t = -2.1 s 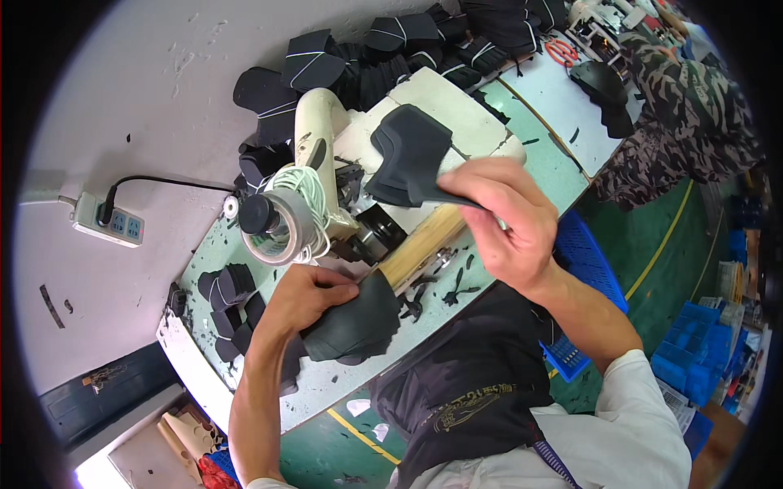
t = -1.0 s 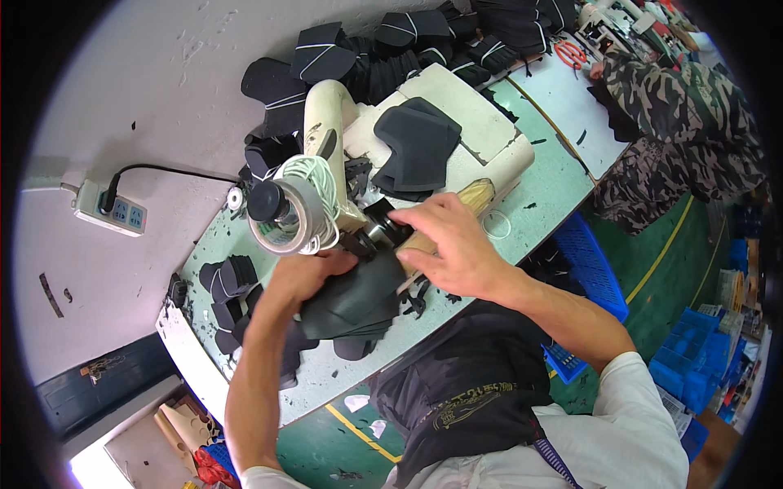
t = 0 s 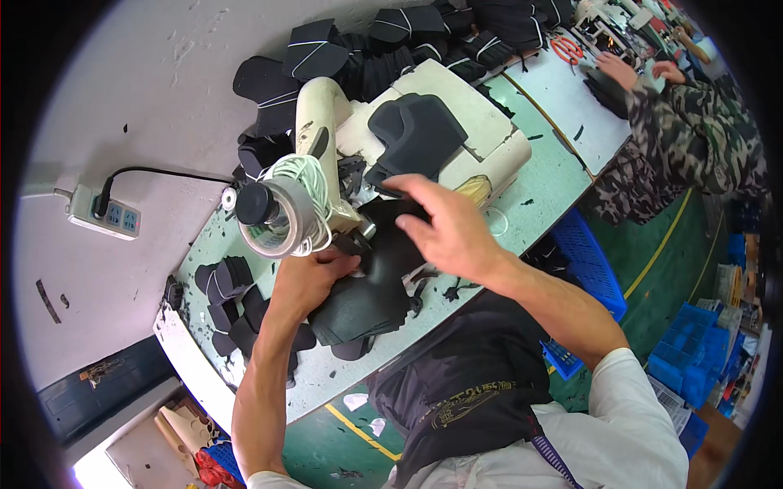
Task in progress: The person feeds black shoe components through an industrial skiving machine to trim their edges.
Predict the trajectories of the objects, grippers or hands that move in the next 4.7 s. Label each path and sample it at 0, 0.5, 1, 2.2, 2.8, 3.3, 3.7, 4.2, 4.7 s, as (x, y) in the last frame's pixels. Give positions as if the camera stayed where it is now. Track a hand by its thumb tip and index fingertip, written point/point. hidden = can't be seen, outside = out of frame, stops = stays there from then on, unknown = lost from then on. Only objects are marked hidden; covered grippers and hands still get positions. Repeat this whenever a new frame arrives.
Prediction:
stack of black shoe pieces: (357, 311) (333, 312) (360, 313) (340, 308) (363, 311) (347, 305) (377, 277) (430, 144) hidden
black shoe piece: (391, 238) (426, 139) hidden hidden hidden hidden hidden hidden hidden
black shoe piece: hidden (341, 300) (421, 182) hidden hidden hidden hidden hidden hidden
black shoe piece: hidden hidden hidden (345, 300) (432, 173) (424, 140) hidden hidden hidden
left hand: (356, 266)/(345, 257) (335, 279)/(335, 279) (359, 282)/(359, 273) (336, 279)/(335, 281) (357, 283)/(353, 277) (340, 284)/(340, 285) (357, 255)/(348, 255) (324, 331)/(317, 334) (362, 337)/(340, 330)
right hand: (404, 225)/(395, 198) (427, 240)/(414, 211) (452, 187)/(440, 176) (442, 228)/(424, 209) (457, 193)/(441, 176) (418, 242)/(403, 234) (406, 240)/(398, 203) (477, 193)/(450, 177) (395, 356)/(382, 341)

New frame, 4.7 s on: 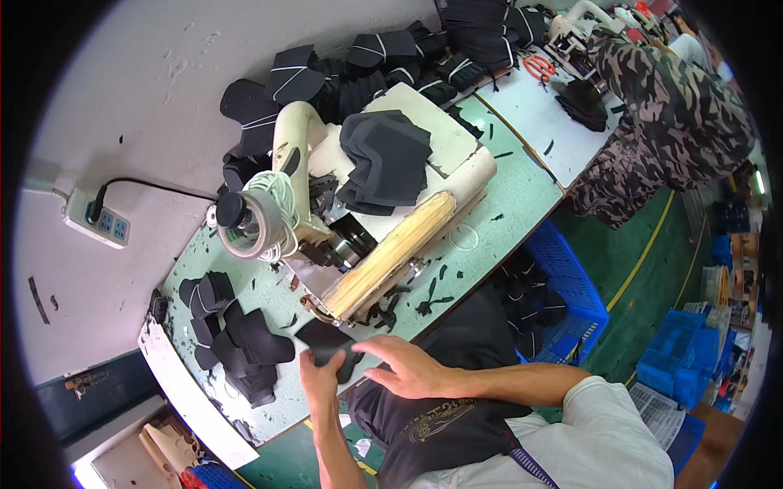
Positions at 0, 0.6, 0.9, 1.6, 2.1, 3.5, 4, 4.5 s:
stack of black shoe pieces: (328, 346) (378, 361) (355, 321) (352, 294) (364, 284) (380, 264) (400, 296) (407, 408)
left hand: (339, 353)/(318, 347) (312, 322)/(310, 295) (321, 293)/(316, 292) (324, 283)/(315, 277) (324, 283)/(318, 279) (322, 285)/(316, 282) (371, 353)/(350, 322) (404, 438)/(402, 413)
right hand: (370, 369)/(356, 355) (362, 347)/(351, 328) (370, 318)/(362, 310) (381, 304)/(374, 291) (387, 299)/(384, 285) (399, 291)/(395, 263) (397, 353)/(383, 314) (424, 420)/(405, 397)

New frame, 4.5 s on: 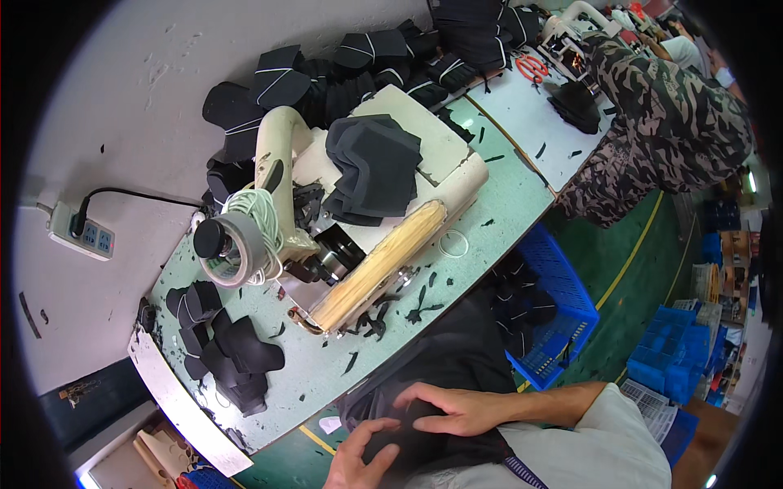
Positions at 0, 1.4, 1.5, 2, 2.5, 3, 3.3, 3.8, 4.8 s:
stack of black shoe pieces: (401, 428) (363, 303) (363, 306) (364, 301) (372, 295) (372, 292) (377, 288) (390, 283) (326, 347)
left hand: (398, 448)/(395, 422) (317, 292)/(311, 286) (315, 301)/(315, 291) (313, 296)/(307, 293) (314, 293)/(309, 286) (312, 299)/(307, 290) (313, 303)/(310, 290) (330, 313)/(323, 303) (315, 315)/(312, 309)
right hand: (417, 429)/(397, 406) (402, 299)/(399, 278) (400, 302)/(397, 278) (404, 301)/(401, 278) (413, 298)/(410, 274) (414, 299)/(410, 274) (424, 297)/(420, 271) (428, 302)/(424, 272) (383, 226)/(377, 210)

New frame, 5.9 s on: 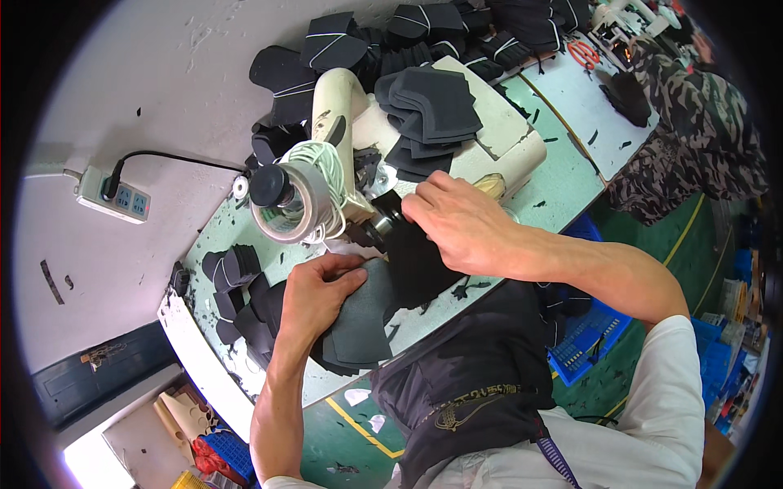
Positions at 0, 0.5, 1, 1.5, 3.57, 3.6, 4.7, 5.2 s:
stack of black shoe pieces: (361, 315) (355, 315) (356, 314) (356, 312) (422, 390) (420, 396) (340, 304) (356, 312)
black shoe piece: hidden hidden hidden hidden hidden hidden (349, 293) (440, 174)
right hand: (440, 232)/(426, 223) (446, 230)/(421, 214) (448, 236)/(429, 225) (449, 236)/(427, 224) (436, 393)/(424, 349) (439, 399)/(425, 360) (419, 252)/(419, 232) (462, 191)/(448, 168)

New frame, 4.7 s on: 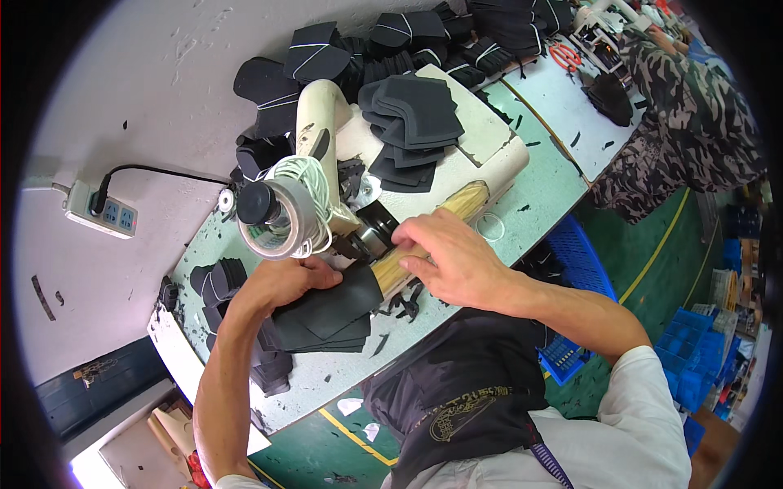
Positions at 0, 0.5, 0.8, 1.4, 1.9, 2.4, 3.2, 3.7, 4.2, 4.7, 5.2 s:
stack of black shoe pieces: (330, 313) (347, 320) (332, 311) (343, 313) (352, 310) (333, 310) (334, 309) (350, 316) (355, 304) (340, 309) (351, 306)
black shoe piece: (339, 302) (427, 181) (420, 144) hidden hidden hidden hidden hidden hidden hidden hidden
black shoe piece: hidden hidden (338, 300) (429, 148) (432, 138) hidden hidden hidden hidden hidden hidden
black shoe piece: hidden hidden hidden (350, 303) (389, 242) (418, 137) hidden hidden hidden hidden hidden
black shoe piece: hidden hidden hidden hidden hidden hidden (339, 300) (415, 186) (421, 137) hidden hidden
black shoe piece: hidden hidden hidden hidden hidden hidden hidden (356, 306) (371, 279) (425, 135) (427, 132)
black shoe piece: hidden hidden hidden hidden hidden hidden hidden hidden hidden (344, 300) (395, 220)
left hand: (338, 278)/(332, 278) (349, 287)/(347, 282) (336, 281)/(333, 279) (339, 291)/(336, 287) (354, 264)/(345, 258) (338, 283)/(334, 280) (337, 283)/(334, 280) (353, 285)/(350, 279) (351, 264)/(342, 259) (341, 283)/(337, 285) (352, 274)/(350, 270)
right hand: (408, 259)/(407, 239) (449, 198)/(435, 175) (434, 235)/(417, 210) (470, 190)/(446, 176) (401, 225)/(394, 191) (437, 229)/(419, 206) (445, 226)/(421, 203) (447, 190)/(437, 177) (402, 244)/(388, 205) (452, 202)/(433, 184) (429, 203)/(412, 185)

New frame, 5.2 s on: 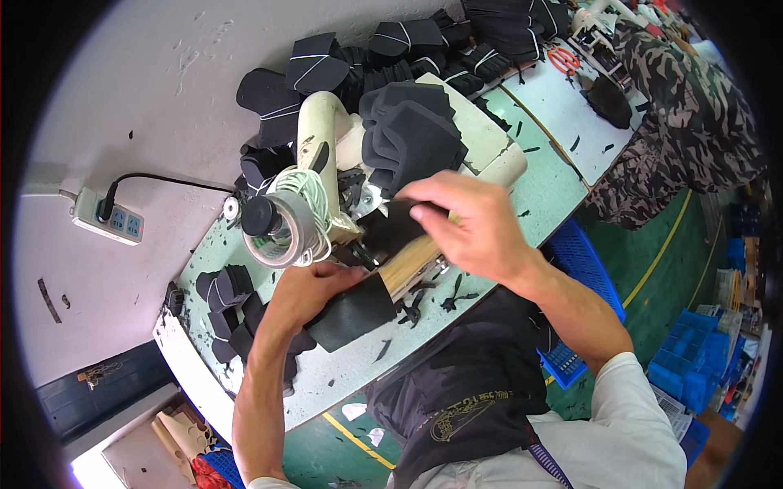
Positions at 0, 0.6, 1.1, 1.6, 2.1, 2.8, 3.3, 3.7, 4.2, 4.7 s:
stack of black shoe pieces: (352, 313) (336, 309) (405, 179) hidden hidden hidden hidden hidden hidden hidden
pile of skived black shoe pieces: (411, 136) (411, 136) (411, 136) (409, 140) (411, 142) (456, 135) (467, 134) (467, 131) (462, 134) (454, 135)
black shoe piece: (394, 229) (399, 174) hidden hidden hidden hidden hidden hidden hidden hidden
left hand: (352, 282)/(351, 277) (339, 279)/(340, 280) (398, 293)/(394, 290) (435, 199)/(390, 170) (436, 194)/(392, 158) (445, 195)/(382, 140) (442, 176)/(405, 123) (430, 167)/(410, 115) (433, 181)/(401, 154) (428, 179)/(395, 131)
right hand: (425, 212)/(408, 194) (408, 261)/(395, 240) (460, 198)/(440, 185) (403, 96)/(412, 66) (390, 104)/(404, 95) (462, 143)/(460, 102) (502, 116)/(476, 95) (488, 83)/(463, 93) (467, 88)/(453, 97) (446, 101)/(432, 96)

